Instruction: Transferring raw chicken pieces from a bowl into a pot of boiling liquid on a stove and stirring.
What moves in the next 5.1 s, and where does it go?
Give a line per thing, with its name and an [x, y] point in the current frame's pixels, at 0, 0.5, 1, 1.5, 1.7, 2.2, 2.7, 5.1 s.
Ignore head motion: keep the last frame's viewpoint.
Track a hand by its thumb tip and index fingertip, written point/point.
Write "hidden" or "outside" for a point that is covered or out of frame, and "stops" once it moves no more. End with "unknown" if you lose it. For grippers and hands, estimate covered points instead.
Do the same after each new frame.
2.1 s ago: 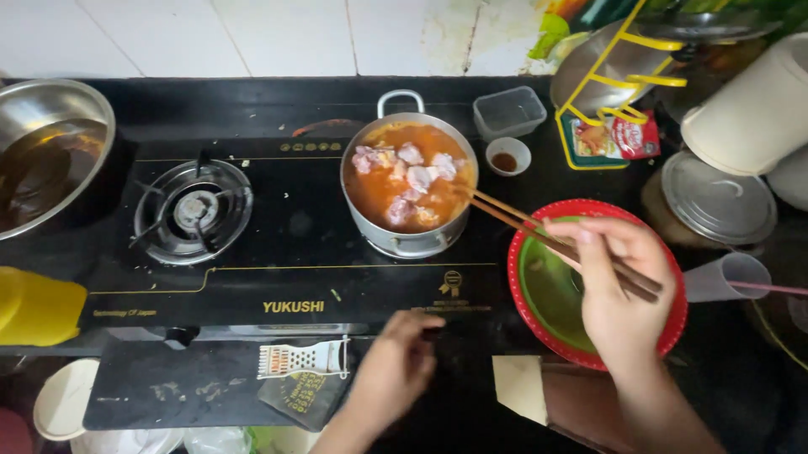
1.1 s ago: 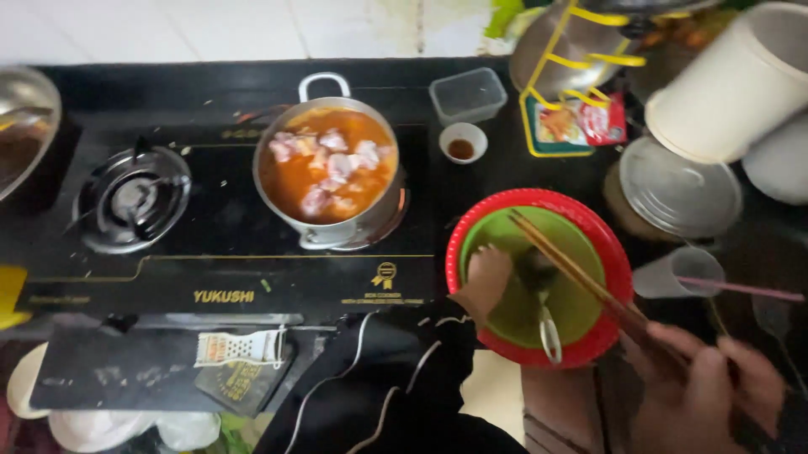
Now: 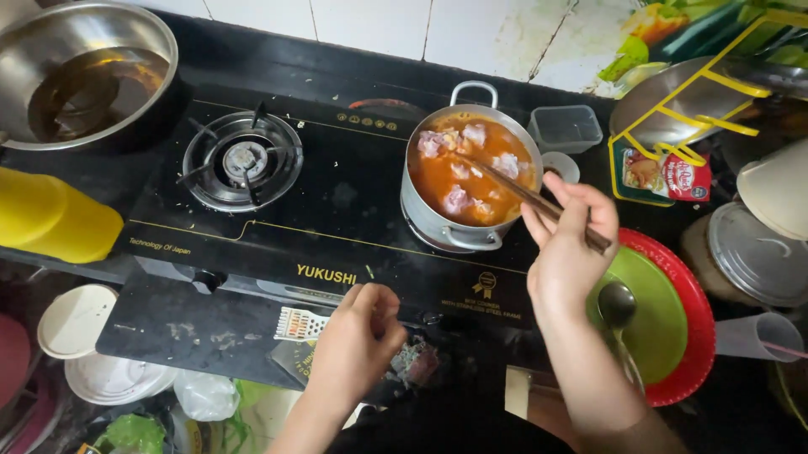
pair of wooden chopsticks: [533, 199] [552, 196] [568, 210] [623, 257] [614, 254] [595, 242] [589, 270] [729, 402]
raw chicken piece with skin: hidden [460, 142] [487, 161] [507, 182] [509, 183] [513, 175] [511, 185] [708, 304]
left hand: [392, 328]/[393, 312] [386, 323]/[390, 305] [402, 311]/[404, 293] [407, 315]/[410, 298] [409, 313]/[411, 296] [443, 206]/[439, 190] [461, 195]/[466, 176] [485, 331]/[496, 321]
right hand: [576, 199]/[568, 191] [606, 201]/[619, 189] [643, 240]/[658, 229] [688, 256]/[695, 241] [673, 251]/[676, 234] [657, 256]/[670, 247] [642, 281]/[647, 286] outside/[706, 433]

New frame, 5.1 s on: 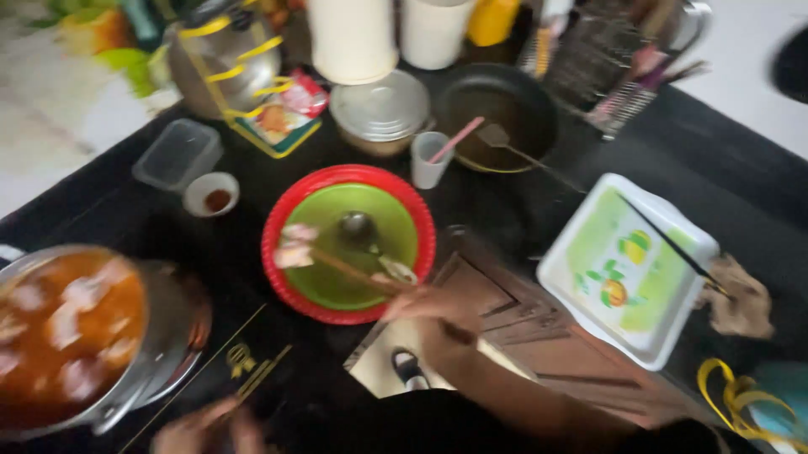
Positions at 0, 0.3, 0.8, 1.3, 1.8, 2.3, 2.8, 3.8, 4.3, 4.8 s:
pair of wooden chopsticks: [379, 285] [396, 275] [395, 238] [386, 232] [354, 287] outside outside [427, 324] [447, 228] [431, 219]
raw chicken piece with skin: [295, 246] [318, 251] [321, 274] [324, 259] [277, 342] outside outside [289, 409] [332, 275] [309, 281]
left hand: [257, 407]/[251, 394] [285, 389]/[279, 375] [290, 451]/[282, 440] outside outside outside outside [292, 443]/[298, 424] [322, 299]/[320, 297] [314, 276]/[300, 278]
right hand: [461, 344]/[393, 318] [424, 275]/[415, 292] [418, 216]/[417, 210] [422, 203]/[428, 192] [386, 236]/[399, 237] outside outside [468, 278]/[482, 296] [477, 198]/[488, 212] [451, 202]/[445, 198]

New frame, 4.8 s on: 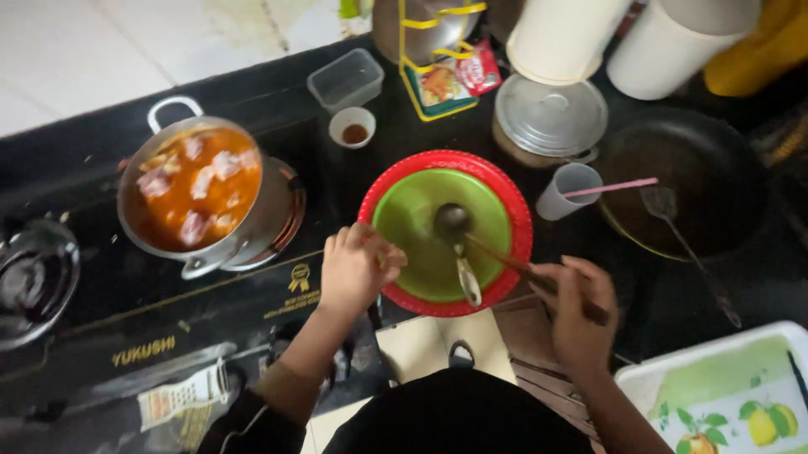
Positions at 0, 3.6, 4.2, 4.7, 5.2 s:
pair of wooden chopsticks: [533, 275] [447, 259] stops
raw chicken piece with skin: [390, 259] [407, 284] [397, 289] [400, 290] [404, 290]
wooden-handled kitchen knife: hidden [756, 333] [449, 307] [414, 289] [458, 323]
left hand: [397, 257]/[384, 251] [388, 303]/[388, 297] [389, 307]/[385, 301] stops
right hand: [565, 271]/[561, 263] [714, 390]/[715, 389] [502, 376]/[496, 333] [461, 348]/[452, 312] [516, 390]/[505, 342]

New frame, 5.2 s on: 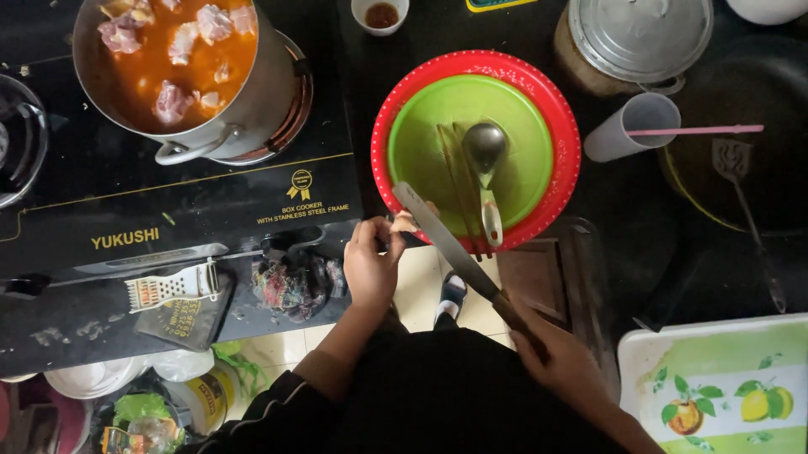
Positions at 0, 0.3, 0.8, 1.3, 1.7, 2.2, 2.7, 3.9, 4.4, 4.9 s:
raw chicken piece with skin: [412, 219] [413, 219] [420, 217] [419, 216] [423, 220] [424, 220] [428, 212] [435, 191] stops
wooden-handled kitchen knife: [465, 262] [471, 267] [473, 271] [457, 263] [418, 220] [462, 272] [474, 261] [515, 227] [503, 224] [491, 222]
left hand: [393, 235]/[389, 232] [411, 251]/[396, 225] [413, 227]/[403, 228] [406, 224]/[399, 237] [410, 239]/[400, 232] [405, 230]/[397, 226] [413, 230]/[403, 225] [300, 277]/[297, 277] outside outside
right hand: [513, 339]/[512, 290] [521, 345]/[520, 298] [526, 349]/[524, 304] [509, 338]/[504, 291] [468, 295]/[462, 256] [522, 344]/[510, 303] [530, 345]/[530, 303] [549, 317]/[556, 282] [537, 224]/[549, 237] [494, 309]/[494, 338]

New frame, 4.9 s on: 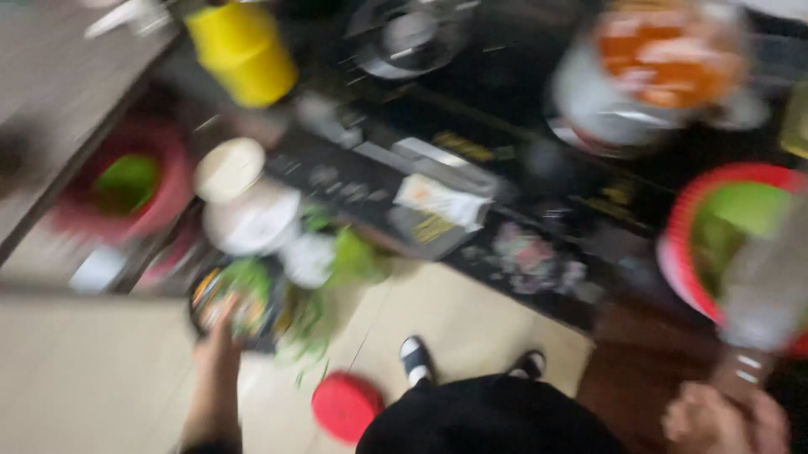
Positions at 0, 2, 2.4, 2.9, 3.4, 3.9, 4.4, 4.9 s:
pair of wooden chopsticks: [748, 267] [748, 267] [739, 272] outside outside outside [787, 275] [787, 291]
raw chicken piece with skin: [694, 251] [694, 251] [694, 251] [694, 251] [688, 254] [669, 249] [681, 241] [665, 244]
dark crumpled cleaning rag: [524, 256] [522, 258] [531, 260] [532, 262] [540, 259] stops
left hand: [242, 340]/[229, 304] [500, 255]/[486, 258] [500, 254]/[498, 250] [508, 247]/[506, 242] [516, 247]/[511, 240] [518, 254]/[512, 242] [521, 257]/[514, 240] [551, 215]/[530, 235]

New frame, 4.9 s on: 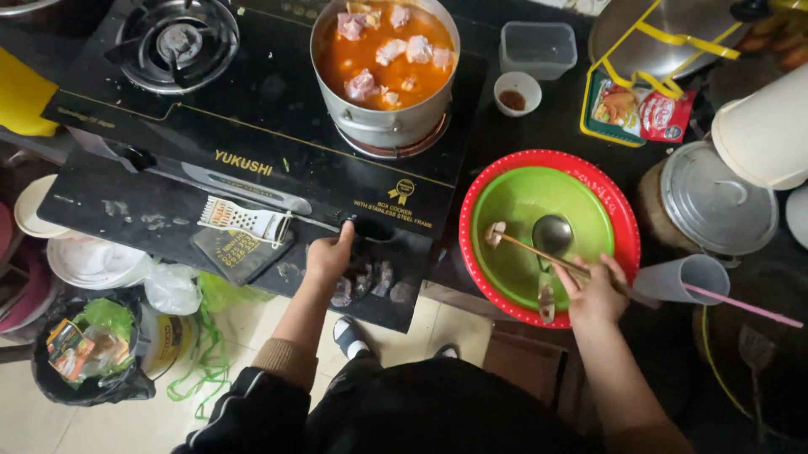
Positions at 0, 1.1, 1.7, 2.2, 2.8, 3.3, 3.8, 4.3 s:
pair of wooden chopsticks: [574, 269] [529, 39] [505, 58] [488, 59] [465, 44] [447, 18] [450, 43] [462, 20]
raw chicken piece with skin: [495, 233] [412, 55] hidden hidden hidden hidden hidden hidden
dark crumpled cleaning rag: [353, 271] [341, 263] [185, 225] [190, 229] stops
left hand: [355, 225]/[350, 244] [339, 280]/[335, 256] [182, 233]/[151, 216] [166, 232]/[178, 228] [164, 227]/[175, 226] [162, 223]/[174, 227] [165, 222]/[176, 227] [167, 218]/[177, 225]
right hand: [592, 265]/[604, 256] outside [442, 11]/[436, 11] [437, 17]/[422, 25] outside/[389, 4] outside [400, 6]/[378, 14] outside

